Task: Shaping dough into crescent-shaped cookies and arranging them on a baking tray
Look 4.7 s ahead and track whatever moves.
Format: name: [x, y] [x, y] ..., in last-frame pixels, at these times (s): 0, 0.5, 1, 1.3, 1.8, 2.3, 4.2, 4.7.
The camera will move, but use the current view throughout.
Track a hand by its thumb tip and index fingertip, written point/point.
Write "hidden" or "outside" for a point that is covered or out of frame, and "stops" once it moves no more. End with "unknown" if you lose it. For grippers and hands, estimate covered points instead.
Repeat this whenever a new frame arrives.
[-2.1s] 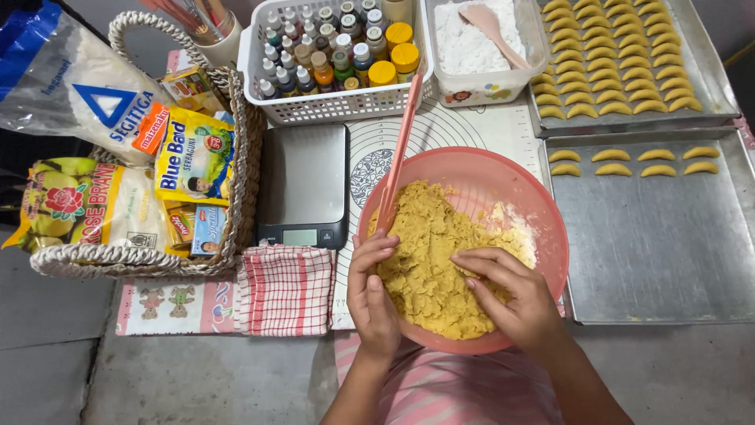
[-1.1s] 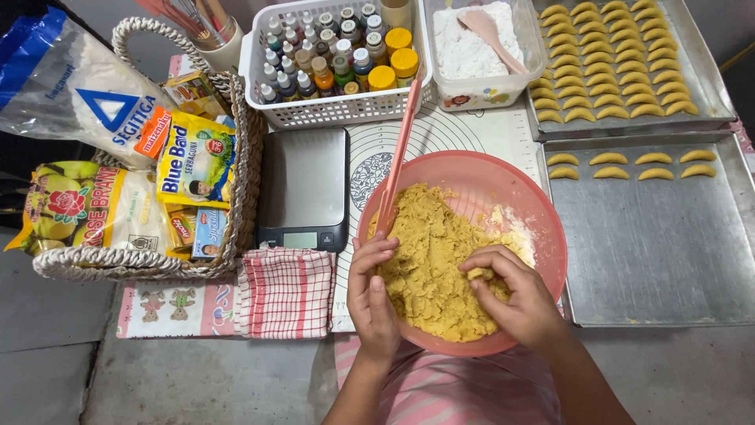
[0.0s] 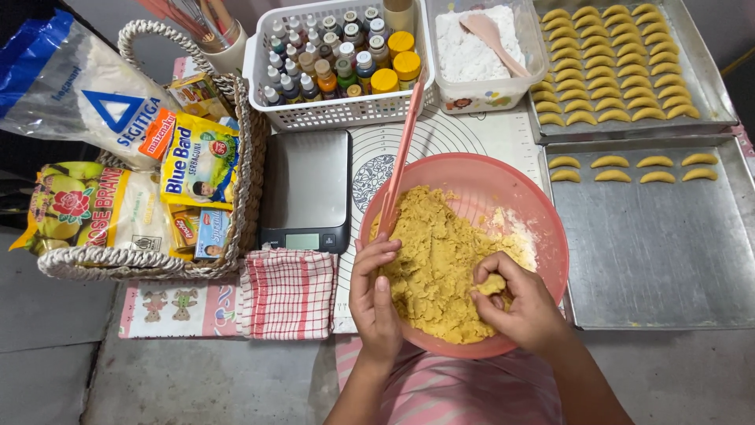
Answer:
yellow dough piece (crescent cookie): [491, 284] [483, 284] [476, 284] [469, 271] [475, 295] [438, 311] hidden hidden
left hand: [381, 277]/[393, 261] [380, 276]/[393, 260] [379, 276]/[393, 259] [380, 276]/[393, 258] [384, 276]/[397, 258] [411, 267]/[445, 242] [414, 348]/[404, 274] [433, 267]/[486, 245]
right hand: [475, 294]/[482, 287] [465, 295]/[455, 276] [477, 284]/[457, 284] [477, 279]/[455, 246] [461, 310]/[458, 288] [445, 325]/[439, 296] [416, 402]/[369, 327] [400, 421]/[347, 347]

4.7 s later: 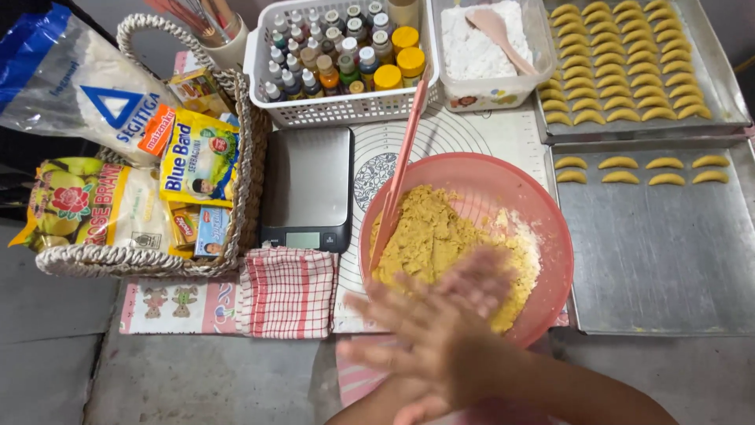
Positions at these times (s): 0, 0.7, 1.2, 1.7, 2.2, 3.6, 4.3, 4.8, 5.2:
yellow dough piece (crescent cookie): hidden hidden [449, 314] hidden hidden [427, 310] [423, 304] stops
left hand: [433, 269]/[487, 247] [403, 254]/[432, 216] [414, 265]/[458, 234] [430, 263]/[477, 234] [437, 275]/[470, 237] [406, 254]/[461, 225] [407, 256]/[451, 224] [397, 257]/[435, 223] [425, 257]/[476, 232]
right hand: outside/[344, 350] [419, 408]/[372, 322] [467, 309]/[453, 210] [395, 363]/[367, 290] [427, 345]/[398, 244] [446, 327]/[385, 231] [424, 346]/[387, 274] [447, 346]/[412, 287] [417, 394]/[368, 331]

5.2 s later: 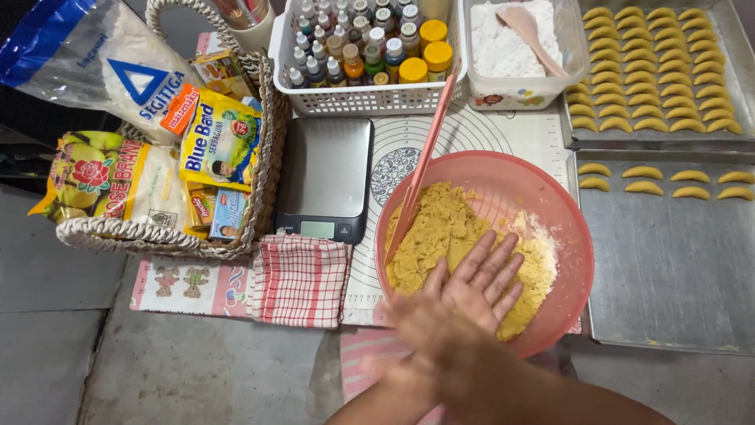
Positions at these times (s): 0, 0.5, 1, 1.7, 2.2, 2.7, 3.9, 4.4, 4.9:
yellow dough piece (crescent cookie): [441, 300] [445, 299] [439, 332] [450, 348] [472, 343] [474, 346] [595, 202] stops
left hand: [445, 256]/[497, 235] [400, 261]/[451, 225] [392, 333]/[436, 267] [401, 375]/[433, 280] [457, 348]/[497, 298] [474, 377]/[504, 311] [481, 346]/[480, 264] stops
right hand: [438, 395]/[388, 327] [452, 335]/[444, 268] [445, 339]/[441, 303] [460, 340]/[449, 320] [479, 335]/[469, 317] [486, 343]/[474, 321] [597, 207]/[603, 194] [596, 204]/[608, 189] [604, 212]/[621, 196]

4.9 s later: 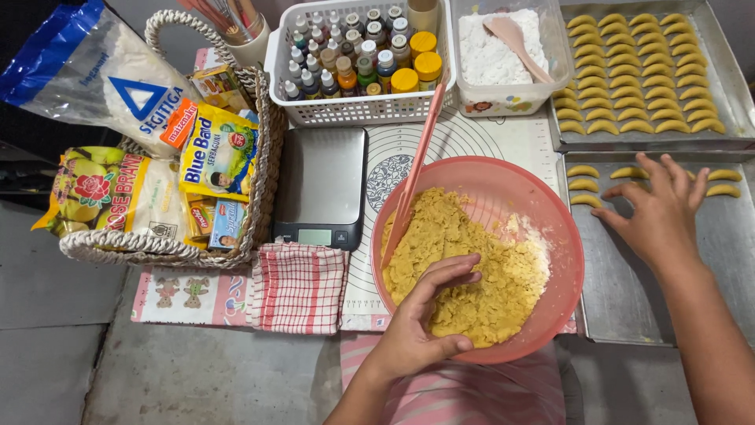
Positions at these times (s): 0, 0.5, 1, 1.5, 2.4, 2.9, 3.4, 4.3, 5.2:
left hand: [470, 343]/[469, 268] [469, 337]/[471, 273] [462, 320]/[473, 279] [433, 290]/[446, 271] [419, 289]/[432, 271] [392, 275]/[411, 251] [382, 270]/[400, 249] [394, 269]/[418, 254] [382, 277]/[403, 231]
right hand: [595, 214]/[611, 198] [590, 217]/[604, 195] [488, 284]/[482, 265] [497, 274]/[496, 254] [496, 269]/[497, 253] [498, 278]/[496, 259] [488, 280]/[486, 260] [489, 277]/[490, 259] [412, 297]/[399, 272]

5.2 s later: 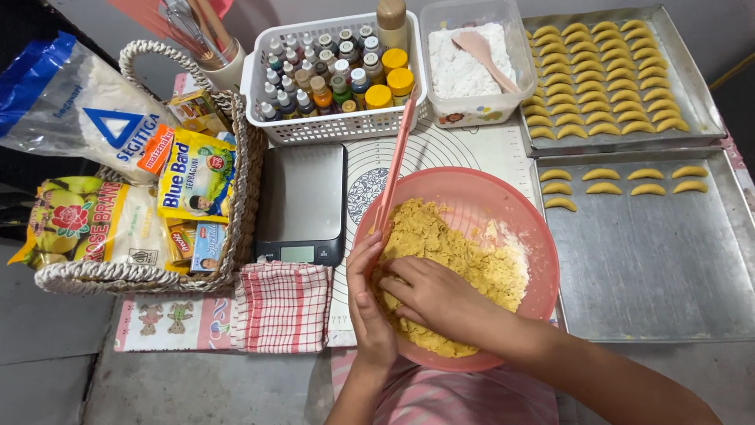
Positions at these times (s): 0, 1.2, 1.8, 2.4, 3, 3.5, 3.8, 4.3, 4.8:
left hand: [358, 294]/[379, 246] [363, 291]/[383, 245] [362, 296]/[387, 252] [362, 294]/[389, 255] [364, 292]/[390, 254] [363, 293]/[390, 256] [365, 293]/[394, 258] stops
right hand: [397, 310]/[382, 286] [388, 296]/[386, 290] [396, 288]/[392, 283] [404, 286]/[393, 279] [397, 284]/[393, 281] [401, 296]/[391, 281] [403, 286]/[399, 275] [442, 302]/[428, 291] [437, 313]/[429, 292]

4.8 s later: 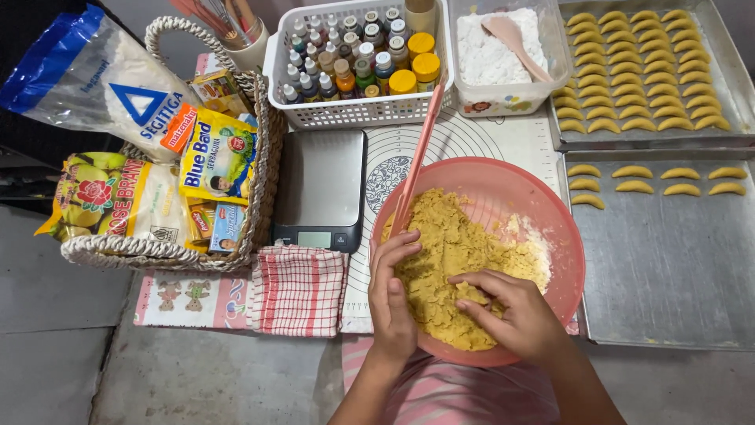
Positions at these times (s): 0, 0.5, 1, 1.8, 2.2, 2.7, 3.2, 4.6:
small yellow dough lump: [471, 292] [479, 292] [483, 296] [478, 309] [443, 309] [421, 305] hidden hidden
left hand: [392, 280]/[421, 248] [392, 279]/[421, 250] [395, 278]/[423, 251] [400, 278]/[432, 255] [417, 263]/[445, 250] [390, 264]/[425, 244] [401, 269]/[414, 247] [391, 287]/[414, 264]
right hand: [459, 304]/[451, 283] [463, 304]/[462, 295] [480, 297]/[458, 278] [463, 318]/[461, 297] [437, 329]/[424, 308] [439, 356]/[424, 289] [488, 336]/[471, 273] [604, 209]/[615, 197]

